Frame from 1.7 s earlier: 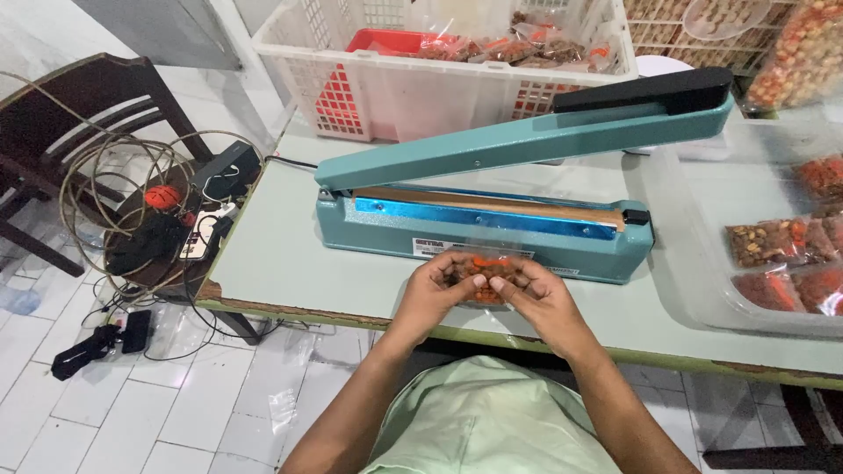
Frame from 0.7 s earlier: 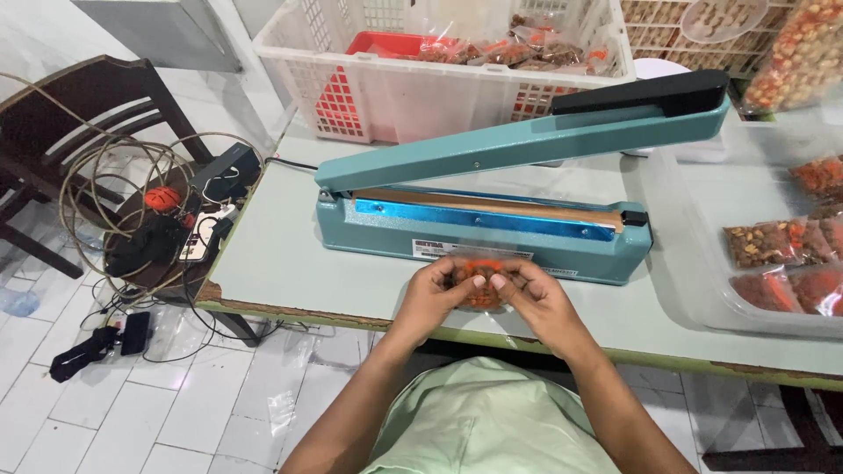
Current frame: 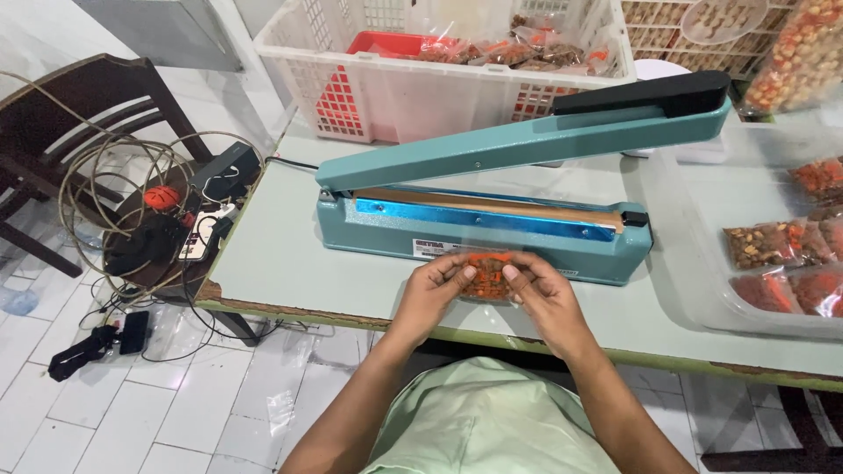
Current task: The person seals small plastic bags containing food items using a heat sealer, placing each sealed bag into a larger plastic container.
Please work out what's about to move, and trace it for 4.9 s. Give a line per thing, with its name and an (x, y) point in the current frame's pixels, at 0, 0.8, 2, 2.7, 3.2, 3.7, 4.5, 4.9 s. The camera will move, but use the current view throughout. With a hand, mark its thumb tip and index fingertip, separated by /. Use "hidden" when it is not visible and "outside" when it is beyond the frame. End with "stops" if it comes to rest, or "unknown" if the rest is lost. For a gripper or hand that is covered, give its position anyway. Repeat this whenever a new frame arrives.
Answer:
teal heat sealer with hinged arm: (520, 144) (520, 144) (520, 144) (520, 144) (520, 144) (511, 150) (489, 193) (490, 190)
small clear bag of nuts and orange snacks: (489, 278) (455, 243) (414, 225) stops
left hand: (476, 267)/(483, 253) (445, 228)/(447, 220) (408, 246)/(406, 216) (407, 249)/(405, 220) (407, 251)/(407, 225) (407, 250)/(406, 226) (407, 251)/(406, 225) (361, 244)/(365, 232)
right hand: (511, 270)/(503, 256) (506, 216)/(498, 222) (406, 203)/(398, 192) (431, 188)/(421, 188) (479, 198)/(470, 190) outside (578, 130)/(579, 139) (574, 132)/(571, 140)

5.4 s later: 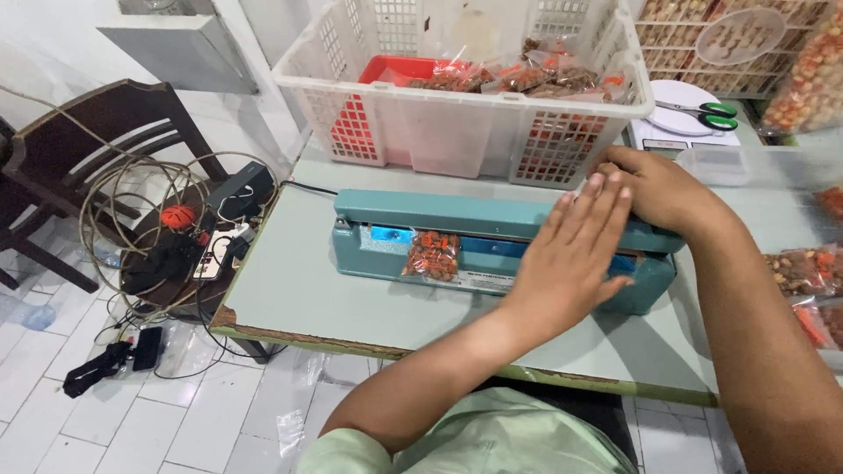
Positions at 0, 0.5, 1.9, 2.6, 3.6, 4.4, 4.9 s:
teal heat sealer with hinged arm: (504, 219) (504, 217) (503, 220) (503, 218) (505, 217) (522, 182) (535, 179)
left hand: (629, 280)/(623, 193) (611, 297)/(629, 201) (616, 294)/(625, 208) (616, 294)/(625, 207) (533, 291)/(514, 250) (441, 270)/(449, 253) (438, 265)/(443, 246)
right hand: (603, 168)/(595, 183) (613, 171)/(592, 185) (608, 171)/(604, 193) (605, 172)/(602, 192) (603, 165)/(595, 180) (627, 58)/(626, 64) (613, 175)/(612, 167)

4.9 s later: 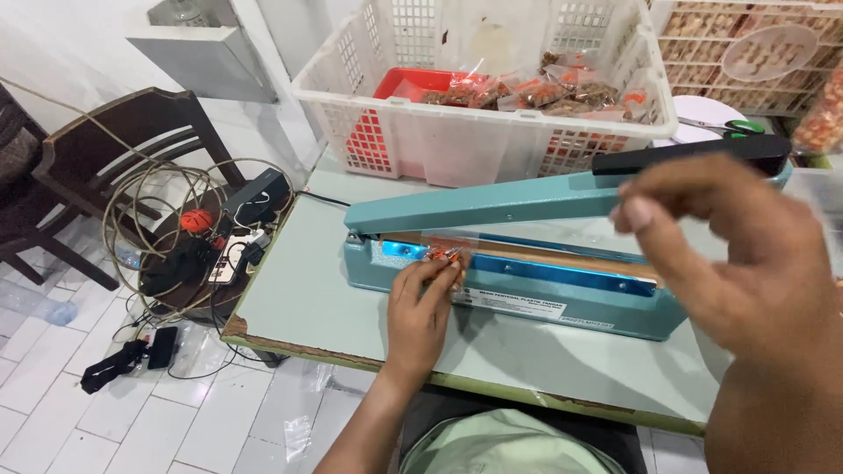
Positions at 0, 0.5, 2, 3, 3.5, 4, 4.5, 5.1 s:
small clear bag of nuts and orange snacks: (447, 262) (449, 259) (443, 262) (539, 332) (549, 309) (551, 366) (567, 381) (573, 387)
left hand: (449, 282)/(455, 263) (446, 278)/(452, 258) (446, 287)/(455, 270) (531, 344)/(517, 326) (562, 371)/(556, 330) (539, 315)/(533, 334) (564, 348)/(562, 347) (558, 353)/(561, 364)
right hand: (634, 203)/(633, 195) (527, 276)/(512, 269) (469, 262)/(458, 251) (624, 292)/(603, 289) (571, 327)/(550, 285) (572, 340)/(541, 325) (577, 364)/(561, 349) (584, 362)/(578, 361)

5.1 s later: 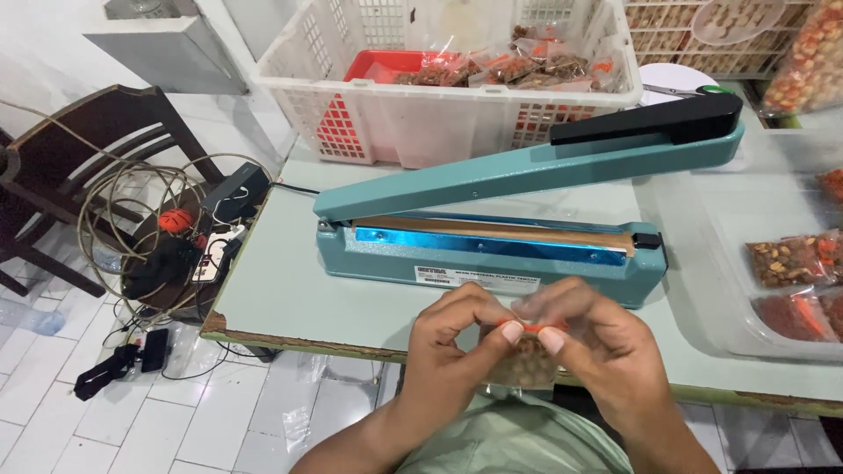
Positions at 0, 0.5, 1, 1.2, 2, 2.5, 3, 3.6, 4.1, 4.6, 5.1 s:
small clear bag of nuts and orange snacks: (526, 355) (522, 358) (509, 349) (514, 337) outside hidden hidden hidden hidden hidden hidden
small clear bag of nuts and orange snacks: (786, 261) (786, 261) (786, 261) (786, 261) (786, 261) (786, 261) (820, 251) outside (521, 322) (482, 286) (507, 299)
left hand: (517, 324)/(521, 335) (495, 317)/(515, 328) (479, 313)/(501, 330) (472, 318)/(497, 313) (448, 297)/(465, 290) (476, 308)/(483, 301) (484, 312)/(489, 304) (480, 311)/(488, 303) (528, 341)/(527, 311) (485, 308)/(462, 278) (481, 290)/(469, 253)
right hand: (544, 332)/(539, 330) (566, 328)/(557, 334) (569, 324)/(546, 327) (508, 363)/(485, 315) outside outside (827, 239)/(836, 246) outside/(840, 227) (552, 323)/(552, 315) (479, 315)/(491, 270) (501, 319)/(497, 282)

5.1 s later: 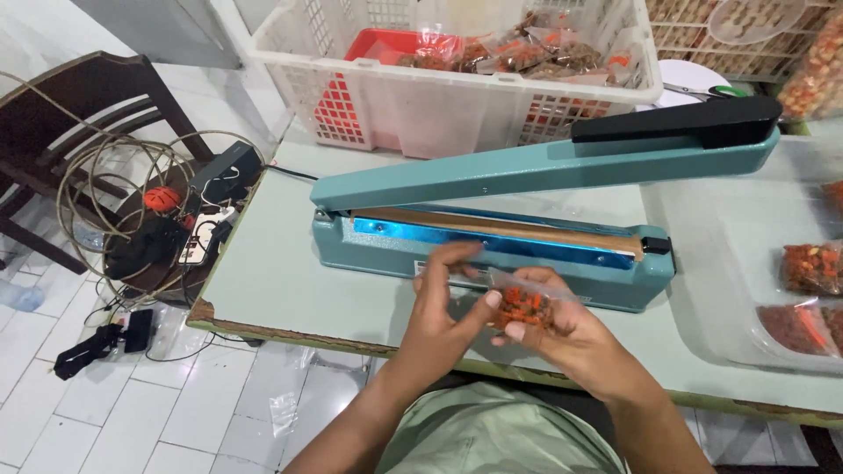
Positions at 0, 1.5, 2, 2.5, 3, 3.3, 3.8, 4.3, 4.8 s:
small clear bag of nuts and orange snacks: (524, 307) (504, 310) (499, 319) (498, 326) (496, 317) (499, 318) (494, 320) (498, 313) (498, 305)
left hand: (495, 295)/(482, 255) (493, 322)/(504, 299) (498, 335)/(498, 324) (495, 333)/(488, 327) (494, 319)/(498, 313) (496, 316)/(494, 314) (480, 295)/(488, 310) (503, 322)/(490, 307) (491, 312)/(483, 288)
right hand: (512, 325)/(509, 285) (503, 330)/(492, 310) (502, 330)/(498, 325) (498, 338)/(491, 332) (500, 326)/(487, 313) (506, 319)/(487, 311) (497, 318)/(485, 316) (511, 310)/(492, 300) (514, 305)/(492, 291)

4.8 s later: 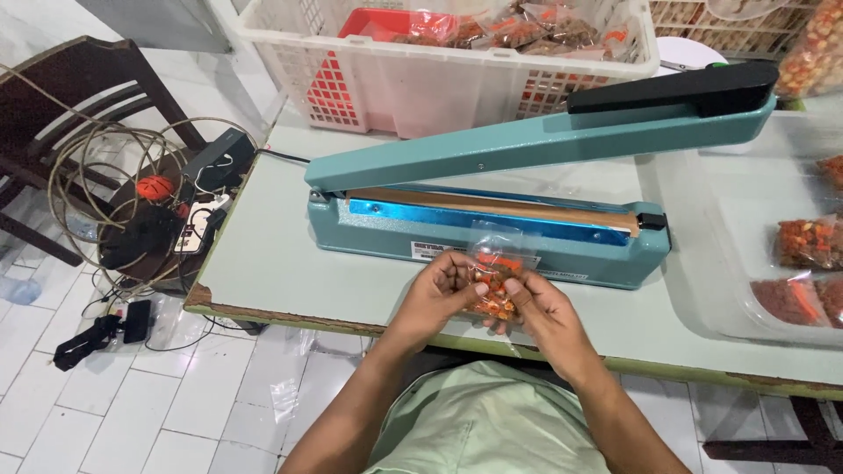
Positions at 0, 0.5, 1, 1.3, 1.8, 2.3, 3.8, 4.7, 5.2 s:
small clear bag of nuts and orange snacks: (495, 282) (494, 286) (495, 285) (488, 288) (481, 289) (481, 290) (449, 269) (438, 253) (421, 240)
left hand: (489, 291)/(481, 268) (489, 304)/(469, 278) (485, 286)/(474, 276) (481, 285)/(476, 270) (479, 279)/(476, 271) (482, 279)/(479, 267) (432, 247)/(443, 249) (419, 234)/(429, 246) (408, 237)/(392, 243)
right hand: (512, 283)/(489, 270) (509, 282)/(487, 284) (512, 283)/(489, 275) (500, 286)/(486, 278) (492, 287)/(479, 279) (491, 288)/(481, 286) (452, 288)/(447, 270) (465, 254)/(457, 238) (415, 242)/(415, 213)

